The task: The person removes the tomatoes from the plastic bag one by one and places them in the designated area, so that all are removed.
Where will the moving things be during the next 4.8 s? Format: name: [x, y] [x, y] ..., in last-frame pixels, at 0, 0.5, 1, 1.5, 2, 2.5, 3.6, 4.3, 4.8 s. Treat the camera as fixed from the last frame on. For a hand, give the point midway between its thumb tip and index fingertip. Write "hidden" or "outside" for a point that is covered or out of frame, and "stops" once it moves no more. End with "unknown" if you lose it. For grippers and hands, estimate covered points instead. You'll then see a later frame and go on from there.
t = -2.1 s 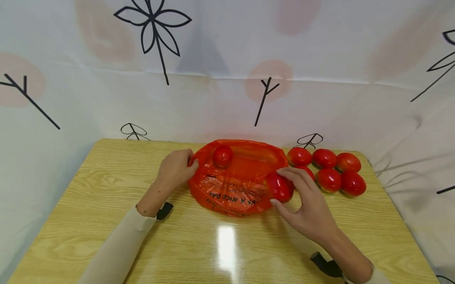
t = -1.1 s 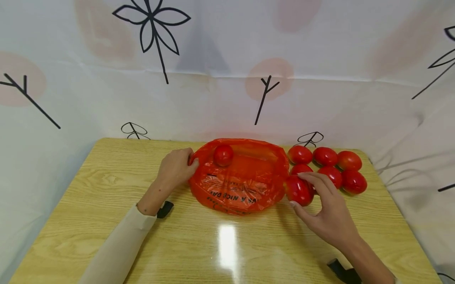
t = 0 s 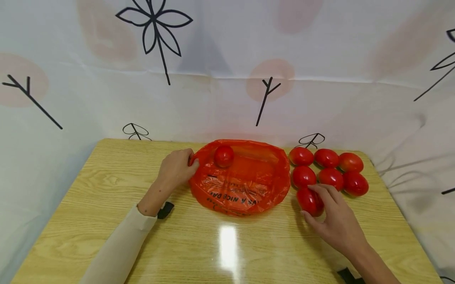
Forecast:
right hand: [313, 203] [313, 205] [313, 205] [312, 200] [301, 193] [287, 186] [257, 167] [241, 158] [232, 157]

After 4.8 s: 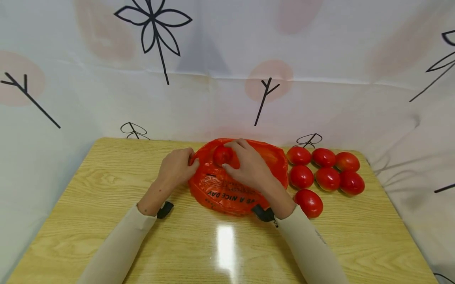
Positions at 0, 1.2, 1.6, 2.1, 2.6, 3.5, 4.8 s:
red tomato: [223, 156] [222, 162] [224, 166] [223, 164] [226, 162] [244, 167] [278, 179]
right hand: [231, 156] [225, 164] [227, 167] [226, 165] [229, 163] [247, 169] [283, 183]

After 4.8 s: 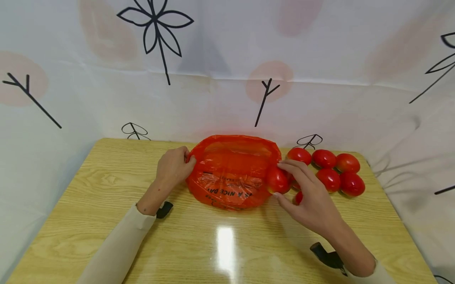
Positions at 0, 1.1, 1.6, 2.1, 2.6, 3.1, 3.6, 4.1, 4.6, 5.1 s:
red tomato: [279, 179] [306, 186] [317, 188] [325, 190] [333, 195] [340, 200] [337, 205] stops
right hand: [283, 183] [313, 188] [324, 191] [331, 189] [338, 194] [345, 201] [343, 205] [341, 206] [341, 206] [341, 200]

